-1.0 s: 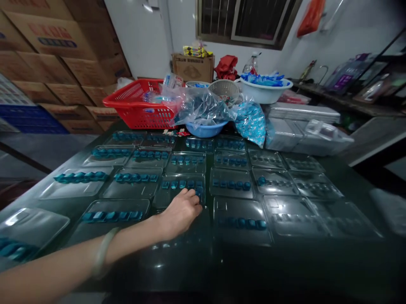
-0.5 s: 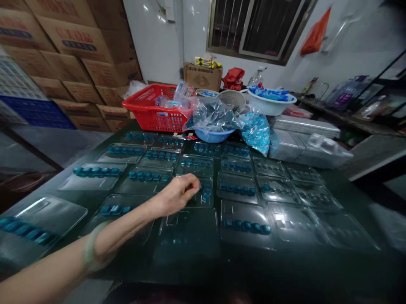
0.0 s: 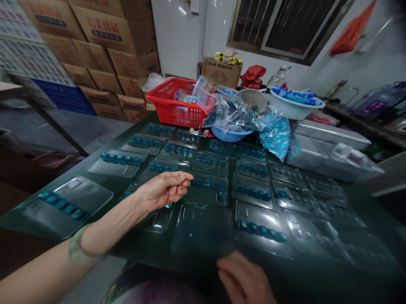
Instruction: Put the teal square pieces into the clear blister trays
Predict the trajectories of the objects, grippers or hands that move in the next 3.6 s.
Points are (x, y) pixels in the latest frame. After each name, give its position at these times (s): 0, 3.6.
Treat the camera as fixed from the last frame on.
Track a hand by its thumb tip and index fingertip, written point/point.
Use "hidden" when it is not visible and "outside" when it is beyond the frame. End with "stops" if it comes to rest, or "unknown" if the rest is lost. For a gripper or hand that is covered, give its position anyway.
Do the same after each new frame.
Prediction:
right hand: (224, 258)/(214, 255) (289, 253)/(288, 244)

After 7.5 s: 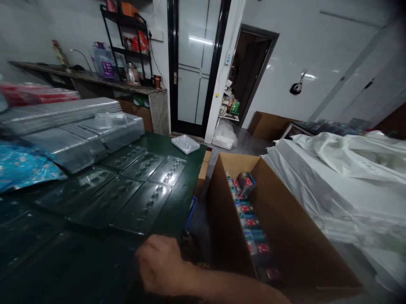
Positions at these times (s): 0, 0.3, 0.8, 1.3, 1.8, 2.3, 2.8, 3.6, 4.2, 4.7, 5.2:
teal square piece: hidden hidden hidden hidden outside hidden hidden hidden hidden hidden (132, 230)
right hand: (146, 265)/(141, 257) (146, 264)/(140, 258) (146, 261)/(137, 255) outside outside unknown

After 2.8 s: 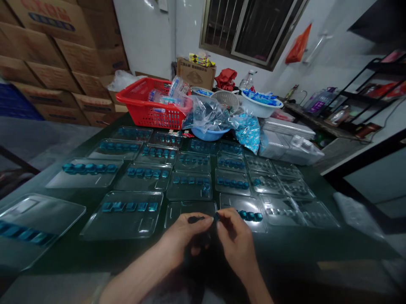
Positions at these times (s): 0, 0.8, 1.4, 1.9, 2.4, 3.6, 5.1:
handful of teal square pieces: (200, 237) (207, 241) (202, 240) (206, 243) (212, 228) (210, 222) (217, 243)
teal square piece: (216, 217) (218, 221) (215, 224) (220, 226) (275, 203) (266, 207) (268, 208)
left hand: (211, 218)/(213, 223) (218, 223)/(216, 228) (214, 223)/(213, 224) (218, 228)/(220, 232) (222, 210)/(226, 221) (215, 204)/(222, 214) (227, 213)/(225, 227)
right hand: (221, 225)/(217, 217) (226, 225)/(219, 219) (222, 231)/(217, 222) (225, 233)/(220, 222) (277, 205)/(274, 199) (273, 207)/(267, 205) (232, 224)/(229, 229)

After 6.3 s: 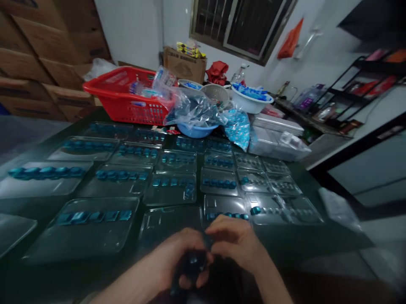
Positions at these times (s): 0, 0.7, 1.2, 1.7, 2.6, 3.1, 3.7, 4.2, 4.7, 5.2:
handful of teal square pieces: (192, 264) (210, 263) (200, 245) (200, 240) (204, 239) (202, 243) (201, 242) (203, 246) (210, 244) (195, 230)
teal square piece: (207, 241) (223, 244) (266, 206) (265, 207) stops
teal square piece: hidden hidden hidden hidden hidden hidden (212, 220) (213, 223) (220, 223) (252, 176)
left hand: (203, 243)/(207, 253) (225, 241)/(224, 257) (216, 224)/(219, 240) (211, 219)/(217, 234) (205, 207)/(220, 223) (206, 205)/(220, 233) (212, 219)/(213, 230) (213, 225)/(215, 239) (223, 223)/(223, 240) (204, 203)/(212, 223)
right hand: (213, 250)/(209, 234) (229, 252)/(224, 241) (267, 207)/(264, 202) (269, 209)/(265, 206) (246, 218)/(241, 207) (211, 225)/(210, 228) (220, 219)/(220, 225) (220, 230)/(215, 223) (227, 234)/(222, 222) (252, 173)/(253, 176)

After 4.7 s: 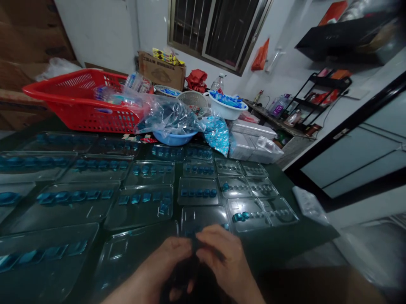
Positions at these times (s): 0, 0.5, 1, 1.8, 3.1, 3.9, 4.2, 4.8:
handful of teal square pieces: (183, 272) (165, 257) (165, 255) (147, 258) (179, 291) (178, 264) (179, 262) (176, 276)
teal square piece: (195, 242) (232, 182) (231, 186) stops
teal square piece: hidden hidden hidden hidden (194, 264) (252, 212) (250, 214) (254, 217)
left hand: (198, 242)/(198, 263) (178, 221)/(186, 244) (177, 221)/(184, 242) (160, 229)/(168, 236) (195, 262)/(193, 270) (191, 239)/(196, 252) (190, 231)/(197, 248) (182, 233)/(196, 253)
right hand: (201, 255)/(196, 243) (231, 180)/(234, 182) (230, 184)/(232, 185) (204, 262)/(204, 244) (199, 272)/(197, 259) (254, 212)/(252, 211) (252, 213)/(250, 215) (195, 258)/(193, 245)

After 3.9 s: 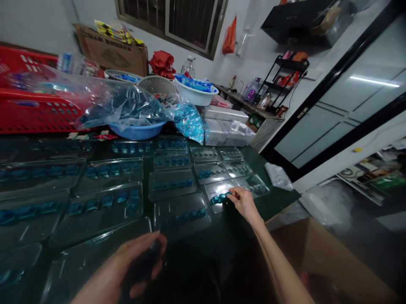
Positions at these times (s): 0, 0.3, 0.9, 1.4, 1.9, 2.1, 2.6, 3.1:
handful of teal square pieces: (143, 264) (146, 261) (143, 277) (139, 281) (144, 280) stops
teal square piece: hidden hidden hidden (155, 248) (167, 243) (166, 247) (165, 249) (161, 249)
left hand: (158, 235)/(167, 246) (157, 228)/(168, 242) (145, 231)/(166, 247) (150, 241)/(160, 256) (160, 240)/(163, 245) (160, 245)/(160, 249) (162, 244)/(166, 240) (162, 245)/(159, 260)
right hand: (230, 194)/(228, 193) (228, 195)/(227, 198) (162, 253)/(159, 240) (158, 259)/(154, 246) (166, 255)/(169, 239) (164, 258)/(169, 243) stops

